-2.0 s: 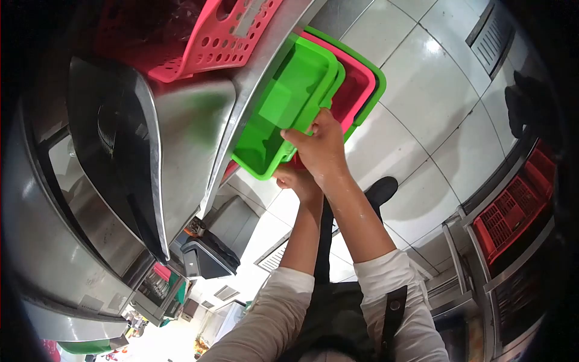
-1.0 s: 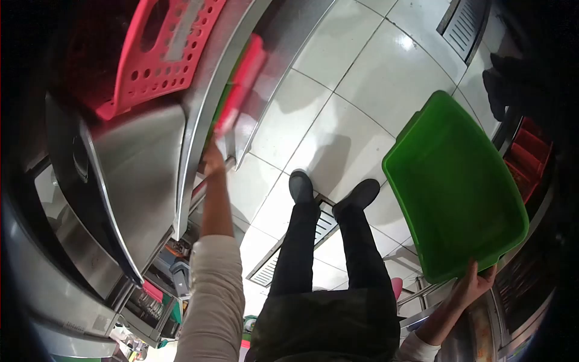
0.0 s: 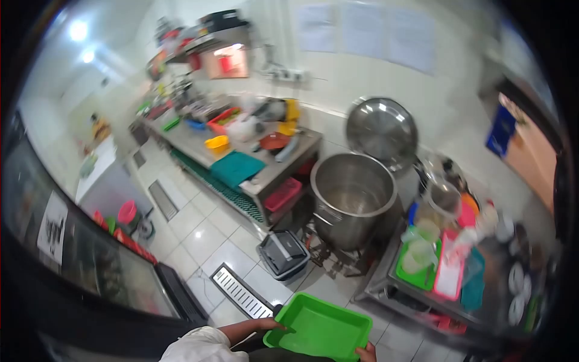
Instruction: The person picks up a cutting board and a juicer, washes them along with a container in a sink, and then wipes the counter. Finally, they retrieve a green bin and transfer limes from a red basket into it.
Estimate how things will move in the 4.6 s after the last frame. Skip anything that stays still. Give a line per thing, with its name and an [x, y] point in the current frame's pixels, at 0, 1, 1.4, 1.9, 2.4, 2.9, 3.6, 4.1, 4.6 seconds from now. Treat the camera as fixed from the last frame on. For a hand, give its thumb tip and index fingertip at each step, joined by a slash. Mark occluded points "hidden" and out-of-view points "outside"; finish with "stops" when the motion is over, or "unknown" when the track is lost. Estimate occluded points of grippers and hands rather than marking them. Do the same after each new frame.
green plastic bin: [320, 329] [154, 201] [161, 160] [183, 142] [190, 142] [191, 143] [187, 138] [181, 126] [181, 126]
red perforated basket: [226, 119] [226, 119] [226, 119] [226, 119] [226, 119] [226, 119] [227, 118] [204, 128] [190, 121]
beige cutting board: [220, 152] [220, 152] [220, 152] [212, 138] [206, 123] [206, 123] [206, 123] hidden hidden
pile of limes: [228, 118] [228, 118] [228, 118] [228, 118] [228, 118] [228, 118] [228, 117] [205, 127] [190, 120]
left hand: [285, 329]/[286, 327] [146, 210]/[147, 210] [149, 164]/[150, 166] [164, 137]/[166, 138] [172, 133]/[174, 135] [172, 135]/[174, 137] [171, 130]/[173, 127] [182, 126]/[184, 127] [180, 129]/[185, 130]
right hand: [352, 344]/[355, 337] [202, 177]/[203, 175] [202, 143]/[203, 142] [203, 139]/[205, 137] [204, 150]/[213, 150] [209, 142]/[216, 145] [216, 123]/[219, 128] [194, 135]/[197, 136] [179, 123]/[181, 122]

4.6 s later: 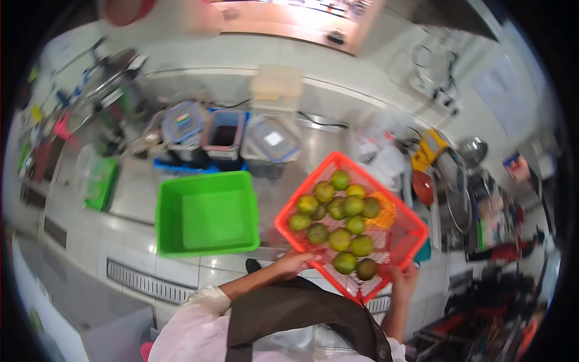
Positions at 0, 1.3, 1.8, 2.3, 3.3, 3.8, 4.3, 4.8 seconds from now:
green plastic bin: [207, 214] [217, 234] [214, 227] [208, 220] [207, 244] [147, 318] [82, 313] [56, 274]
red perforated basket: [351, 226] [192, 190] [180, 197] [181, 181] [348, 159] [143, 209] [59, 202] [44, 179]
pile of limes: [338, 220] [187, 199] [205, 223] [200, 218] [207, 243] [143, 320] [76, 313] [50, 270]
left hand: [316, 258]/[322, 245] [175, 248]/[157, 245] [165, 232]/[147, 226] [178, 238]/[155, 246] [210, 279]/[208, 267] [162, 350]/[159, 334] [89, 336]/[89, 328] [58, 292]/[60, 287]
right hand: [391, 267]/[392, 261] [219, 181]/[213, 171] [215, 205]/[225, 209] [222, 197]/[217, 186] [388, 203]/[387, 186] [183, 210]/[177, 190] [56, 220]/[58, 211] [42, 177]/[44, 176]

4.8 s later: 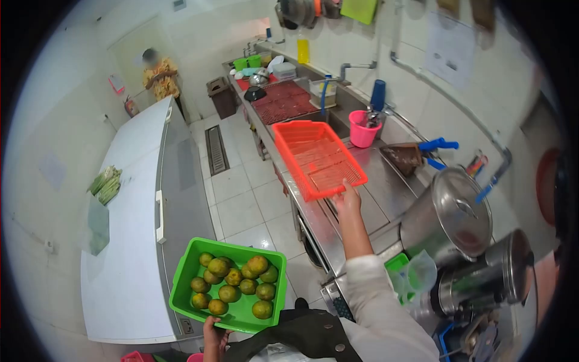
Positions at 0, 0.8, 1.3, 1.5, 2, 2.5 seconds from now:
green plastic bin: [230, 285] [210, 170] [236, 140] [264, 149] outside outside
red perforated basket: [318, 159] [283, 100] [278, 101] [278, 101] hidden hidden
pile of limes: [233, 284] [212, 169] [237, 140] [267, 149] outside outside
left hand: [217, 318]/[224, 310] [197, 184]/[203, 186] [211, 153]/[218, 154] [234, 150]/[243, 153] [296, 327]/[300, 334] outside
right hand: [347, 179]/[345, 177] [271, 105]/[273, 107] [258, 142]/[266, 138] [280, 168]/[293, 167] outside outside

